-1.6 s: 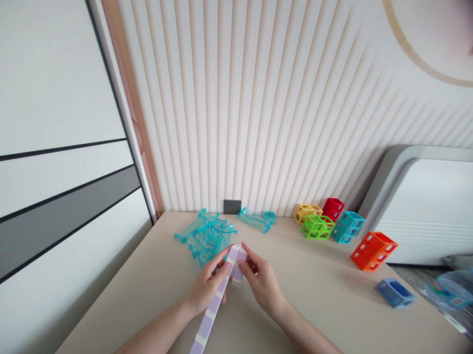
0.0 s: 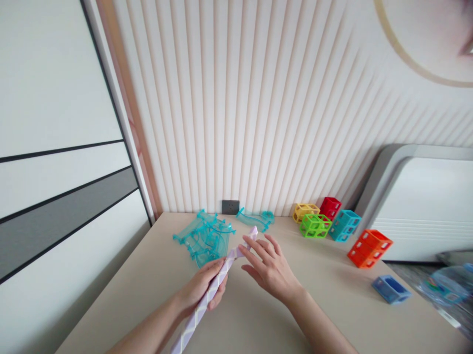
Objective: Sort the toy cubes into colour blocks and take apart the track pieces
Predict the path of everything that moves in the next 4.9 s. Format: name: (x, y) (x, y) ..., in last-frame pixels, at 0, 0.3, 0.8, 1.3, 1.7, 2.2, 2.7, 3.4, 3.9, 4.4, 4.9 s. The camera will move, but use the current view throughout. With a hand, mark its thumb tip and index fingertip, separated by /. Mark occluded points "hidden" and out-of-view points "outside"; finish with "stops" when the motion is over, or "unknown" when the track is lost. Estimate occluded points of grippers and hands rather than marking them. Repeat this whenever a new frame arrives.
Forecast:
purple and white snake puzzle: (210, 294) (211, 297) (212, 304) (211, 305) (211, 303) (214, 302) (217, 297) (306, 323) (351, 336) (361, 341) (350, 336)
left hand: (225, 259)/(227, 278) (228, 264)/(226, 290) (232, 273)/(240, 276) (231, 270)/(238, 285) (229, 268)/(240, 262) (231, 271)/(242, 272) (232, 276)/(242, 263) outside/(245, 300) (259, 347)/(277, 336) (247, 335)/(257, 328) (254, 331)/(258, 329)
right hand: (247, 262)/(239, 248) (246, 264)/(241, 255) (249, 268)/(245, 263) (251, 258)/(245, 252) (251, 253)/(247, 246) (260, 247)/(253, 244) (273, 237)/(266, 234) (376, 310)/(362, 291) (418, 330)/(404, 312) (413, 297)/(412, 278) (386, 278)/(397, 271)

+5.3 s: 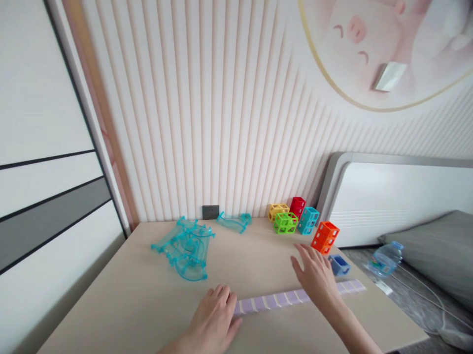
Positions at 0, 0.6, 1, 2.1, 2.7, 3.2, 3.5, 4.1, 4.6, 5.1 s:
long teal track piece: (231, 223) (231, 223) (229, 223) (237, 231) (224, 227) (224, 227) (224, 227) (246, 220) (243, 215) (243, 215)
short teal track connector: (245, 218) (245, 218) (245, 218) (245, 218) (238, 219) (224, 220) stops
left hand: (235, 315)/(237, 303) (209, 265)/(213, 255) (209, 268)/(213, 263) (210, 270)/(214, 271) (211, 273)/(215, 273) (211, 274)/(216, 275) (212, 274)/(216, 274) (211, 271)/(214, 273) (211, 273)/(214, 275) (212, 276)/(214, 277)
right hand: (295, 256)/(293, 245) (230, 225)/(226, 214) (240, 227)/(231, 219) (245, 219)/(245, 216) (238, 221)/(241, 217) (225, 220)/(228, 215) (225, 218)/(229, 216) (249, 226)/(246, 217) (252, 223)/(244, 211) (208, 240)/(200, 229)

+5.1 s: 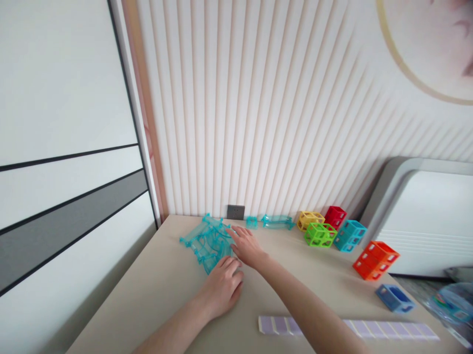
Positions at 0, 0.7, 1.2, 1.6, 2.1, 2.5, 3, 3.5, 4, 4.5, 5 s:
curved teal track piece: (225, 234) (231, 234) (248, 246) (258, 253) (269, 248) (273, 249) (263, 255) (279, 235) (276, 246) (268, 253) (259, 261)
curved teal track piece: hidden hidden (226, 244) (230, 247) (239, 242) (255, 255) (244, 275) (239, 265) (238, 254) (246, 263) (245, 262)
left hand: (240, 282)/(242, 283) (240, 282)/(242, 284) (239, 281)/(242, 285) (239, 280)/(242, 284) (239, 281)/(244, 282) (239, 269)/(236, 248) (242, 271)/(242, 270) (236, 262)/(234, 265) (231, 258)/(230, 259) (240, 263)/(232, 250) (236, 261)/(234, 245)
right hand: (234, 242)/(226, 229) (243, 231)/(238, 227) (258, 246)/(254, 244) (272, 255)/(265, 253) (282, 251)/(274, 247) (286, 252)/(276, 246) (278, 257)/(267, 251) (286, 248)/(285, 249) (279, 257)/(279, 238) (279, 256)/(271, 241) (271, 263)/(263, 255)

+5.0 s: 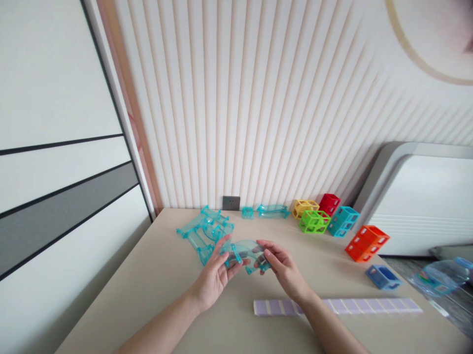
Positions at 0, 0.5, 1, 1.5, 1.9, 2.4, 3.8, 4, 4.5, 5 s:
curved teal track piece: (253, 249) (250, 251) (248, 253) (248, 249) (247, 249) (247, 249) (244, 246) (245, 245) (257, 235) (262, 242)
curved teal track piece: (239, 251) (240, 256) (239, 256) (239, 253) (241, 252) (241, 251) (241, 249) (241, 248) (255, 238) (259, 244)
left hand: (230, 250)/(229, 235) (242, 267)/(237, 239) (241, 261)/(235, 244) (238, 259)/(230, 237) (239, 260)/(234, 242) (240, 261)/(232, 243) (238, 257)/(229, 243) (239, 258)/(230, 241) (236, 256)/(228, 235) (222, 251)/(229, 239)
right hand: (265, 250)/(257, 243) (262, 248)/(255, 245) (251, 264)/(248, 247) (254, 260)/(252, 243) (252, 262)/(249, 244) (251, 263)/(250, 243) (256, 258)/(259, 235) (257, 257)/(261, 232) (269, 245)/(272, 228) (274, 250)/(274, 234)

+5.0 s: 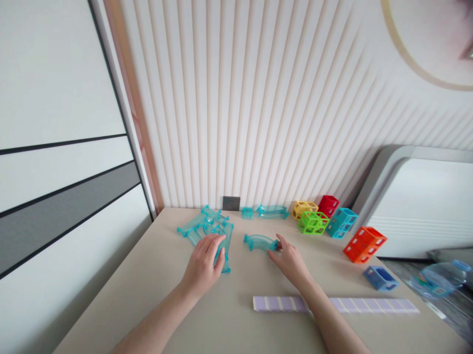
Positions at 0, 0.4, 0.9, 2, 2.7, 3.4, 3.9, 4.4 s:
curved teal track piece: (224, 267) (224, 267) (220, 265) (224, 263) (226, 258) (252, 242) (252, 257) (247, 248)
left hand: (222, 250)/(229, 239) (211, 241)/(213, 243) (215, 243)/(214, 247) (219, 239)/(220, 246) (214, 234)/(221, 245) (225, 247)/(224, 244) (234, 272)/(241, 245) (237, 264)/(235, 246)
right hand: (273, 250)/(273, 235) (271, 252)/(277, 230) (267, 249)/(262, 236) (242, 287)/(228, 268) (243, 269)/(237, 268) (264, 244)/(263, 254) (262, 246)/(266, 260) (261, 246)/(256, 243)

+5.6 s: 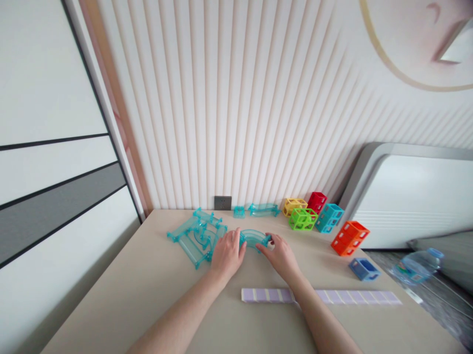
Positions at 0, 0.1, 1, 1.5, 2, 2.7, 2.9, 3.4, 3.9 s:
right hand: (259, 243)/(264, 236) (259, 244)/(264, 236) (260, 244)/(263, 238) (261, 244)/(265, 244) stops

